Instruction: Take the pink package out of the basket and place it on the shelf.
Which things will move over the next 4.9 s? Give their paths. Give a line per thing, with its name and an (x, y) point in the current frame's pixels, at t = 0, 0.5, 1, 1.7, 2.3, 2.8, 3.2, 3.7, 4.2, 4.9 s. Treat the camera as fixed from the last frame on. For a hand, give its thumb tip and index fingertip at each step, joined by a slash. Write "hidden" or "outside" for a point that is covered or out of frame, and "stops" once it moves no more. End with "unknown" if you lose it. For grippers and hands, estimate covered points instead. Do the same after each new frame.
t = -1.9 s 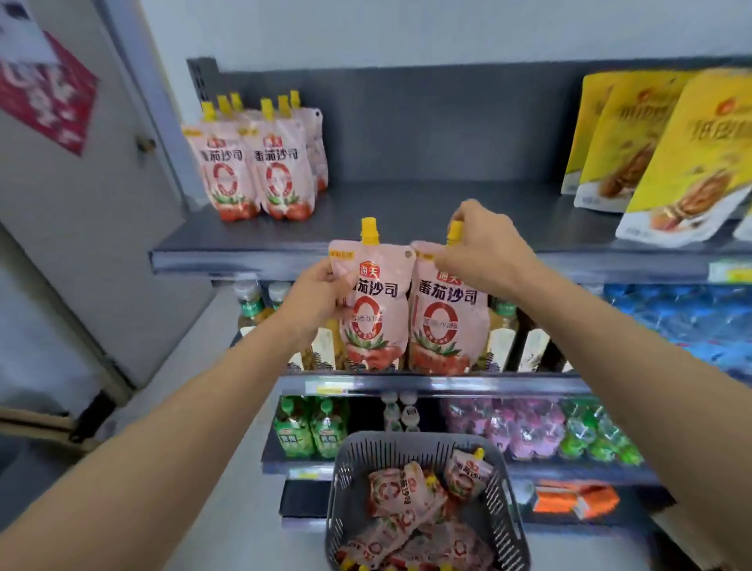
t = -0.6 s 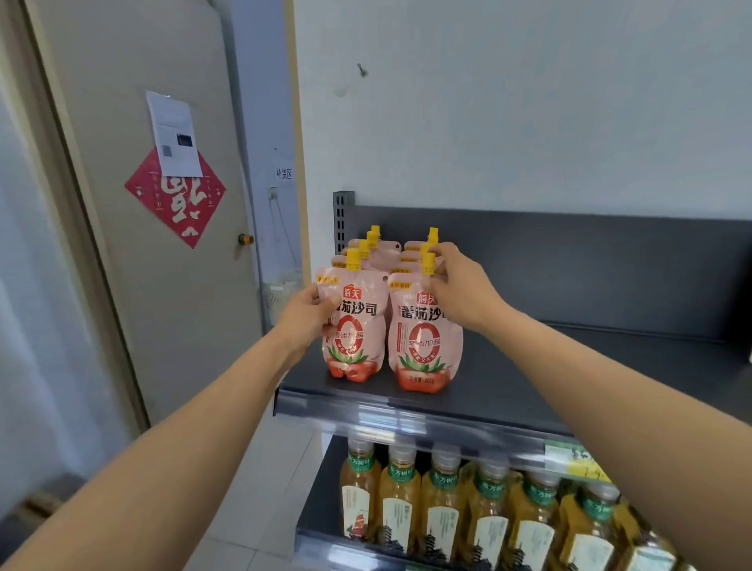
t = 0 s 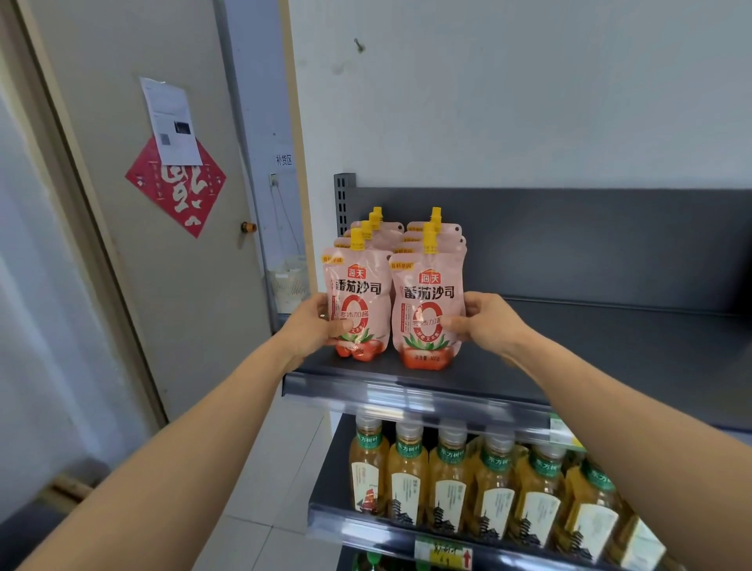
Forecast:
pink ketchup pouch: outside outside outside outside outside outside outside outside outside (617, 332)
pink ketchup pouch: outside outside outside outside outside outside outside outside outside (718, 334)
left hand: (353, 327)/(346, 303) (345, 322)/(319, 298) (548, 531)/(544, 508) outside outside outside outside outside outside (580, 278)/(600, 277)
right hand: (443, 322)/(437, 307) (460, 319)/(474, 302) (593, 546)/(582, 536) outside outside outside outside outside outside outside

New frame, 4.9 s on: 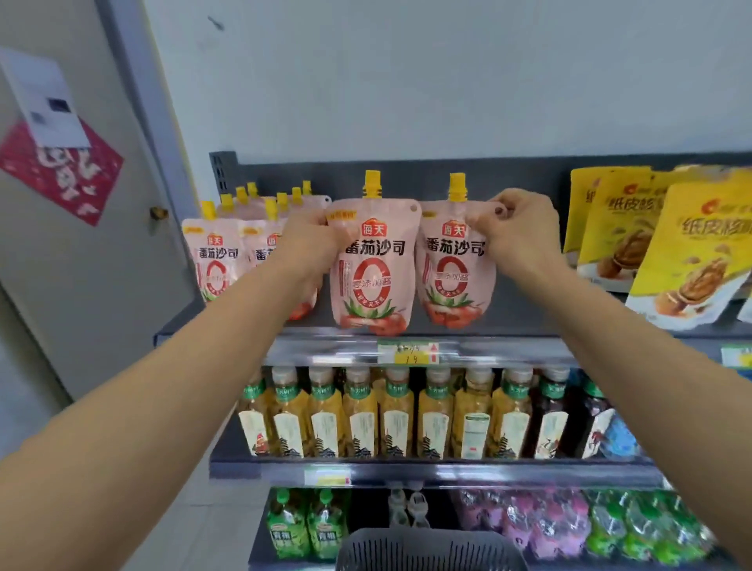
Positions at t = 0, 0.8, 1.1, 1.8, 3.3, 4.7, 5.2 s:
pink ketchup pouch: (374, 265) (372, 250) (372, 250) (368, 241) (362, 223) hidden hidden
pink ketchup pouch: (455, 263) (445, 231) (440, 242) (432, 233) (413, 212) stops
left hand: (356, 228)/(366, 226) (356, 226)/(345, 219) (352, 233)/(348, 227) (361, 252)/(356, 240) (374, 254)/(365, 238) outside outside
right hand: (473, 211)/(475, 219) (457, 199)/(454, 203) (449, 219)/(446, 223) (424, 249)/(427, 238) (432, 241)/(433, 231) outside outside

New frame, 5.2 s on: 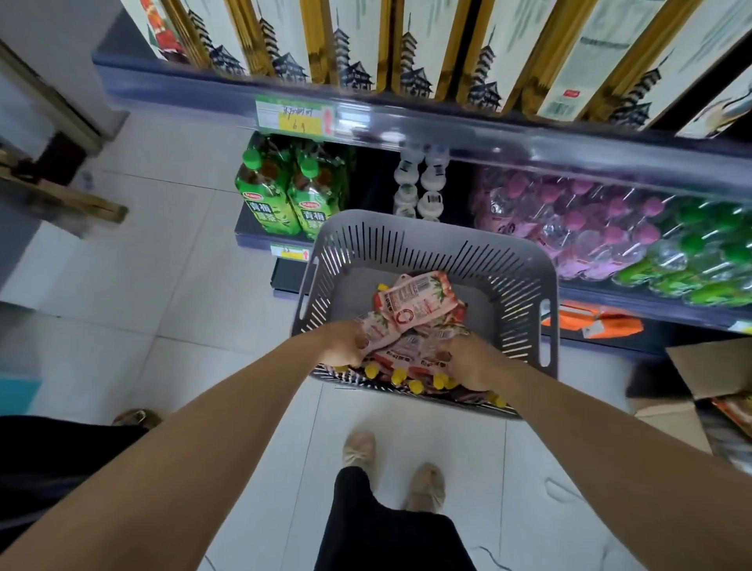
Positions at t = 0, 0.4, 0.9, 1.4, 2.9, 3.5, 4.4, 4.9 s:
pink ketchup pouch: (371, 334) (376, 332) (374, 321) (376, 311) hidden outside outside outside
pink ketchup pouch: (438, 351) (444, 345) (418, 348) (451, 321) hidden hidden outside outside
left hand: (356, 361)/(365, 349) (359, 368)/(360, 336) (341, 314)/(347, 316) (347, 299)/(353, 304) unknown
right hand: (445, 367)/(426, 356) (450, 385)/(434, 351) (438, 343)/(435, 337) (470, 310)/(463, 324) unknown

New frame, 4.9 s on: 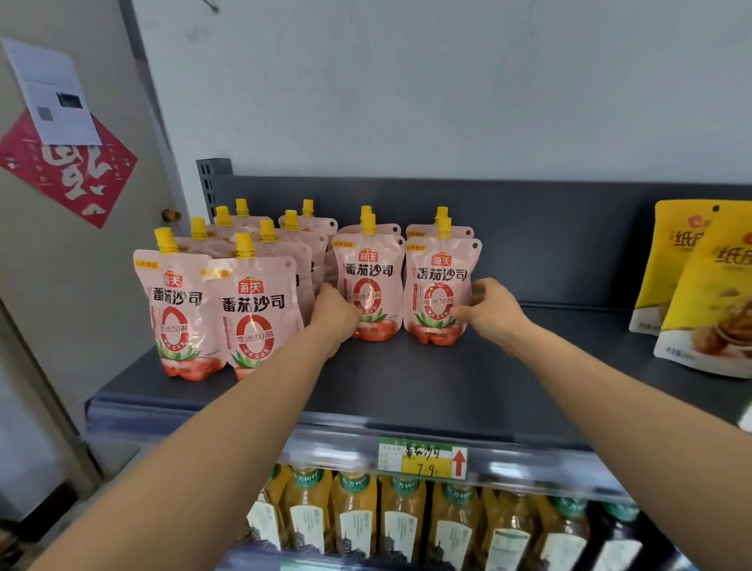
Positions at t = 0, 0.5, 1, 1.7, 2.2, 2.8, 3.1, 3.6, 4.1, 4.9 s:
pink ketchup pouch: (369, 286) (376, 252) stops
pink ketchup pouch: (439, 290) (430, 254) stops
pink ketchup pouch: hidden hidden outside outside outside outside outside outside (397, 448) (364, 317)
pink ketchup pouch: hidden hidden outside outside outside outside outside outside (613, 493) (443, 321)
left hand: (357, 313)/(338, 290) (419, 359)/(417, 334) outside outside outside outside outside outside (363, 331)/(366, 313) (345, 272)/(350, 249)
right hand: (451, 312)/(468, 289) (469, 359)/(464, 348) outside outside outside outside outside outside (600, 312)/(591, 250) (447, 258)/(453, 238)

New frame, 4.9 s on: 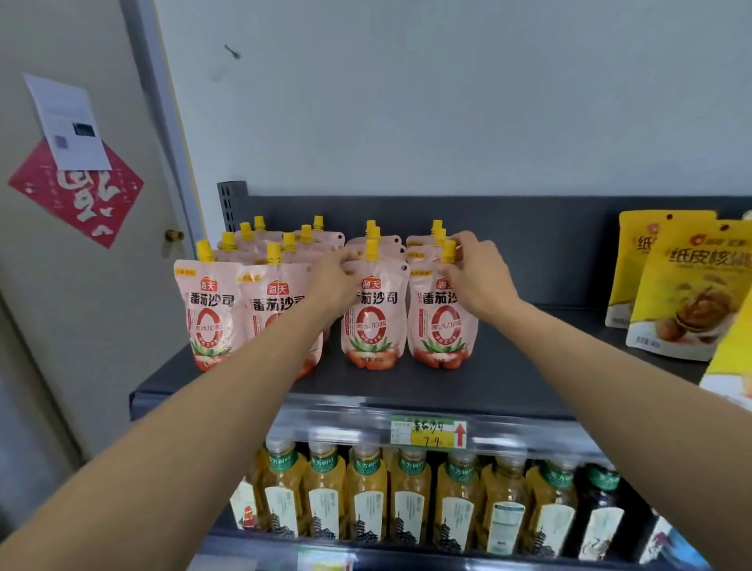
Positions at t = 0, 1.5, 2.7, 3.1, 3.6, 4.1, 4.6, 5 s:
pink ketchup pouch: (375, 313) (378, 311) hidden hidden hidden (385, 266) stops
pink ketchup pouch: (442, 313) (436, 286) stops
pink ketchup pouch: outside outside outside outside outside outside (435, 497) (384, 339)
pink ketchup pouch: outside outside outside outside outside outside (572, 492) (497, 335)
left hand: (356, 276)/(360, 257) (392, 354)/(359, 322) outside outside outside outside (404, 401)/(405, 410) (362, 272)/(367, 277)
right hand: (443, 262)/(448, 245) (471, 338)/(476, 321) outside outside outside outside (569, 412)/(581, 429) (496, 271)/(495, 276)

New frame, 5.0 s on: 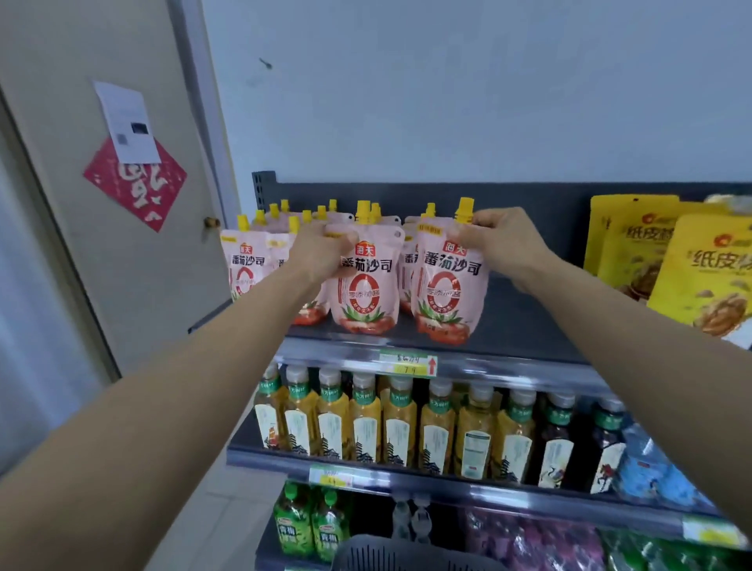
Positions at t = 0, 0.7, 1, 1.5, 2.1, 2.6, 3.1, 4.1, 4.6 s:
pink ketchup pouch: (450, 280) (424, 288) stops
left hand: (355, 234)/(356, 236) (356, 259)/(341, 232) (350, 260)/(343, 232) (347, 267)/(326, 243) (349, 275)/(328, 259) (341, 257)/(325, 241) (349, 273)/(349, 278) (345, 284)/(346, 284) (341, 289)/(331, 289)
right hand: (447, 232)/(447, 236) (425, 270)/(423, 256) (432, 279)/(426, 270) (438, 274)/(448, 264) (445, 282)/(458, 269) (447, 289)/(458, 279) (438, 287)/(455, 275) (424, 289)/(437, 282) (445, 292)/(461, 284)

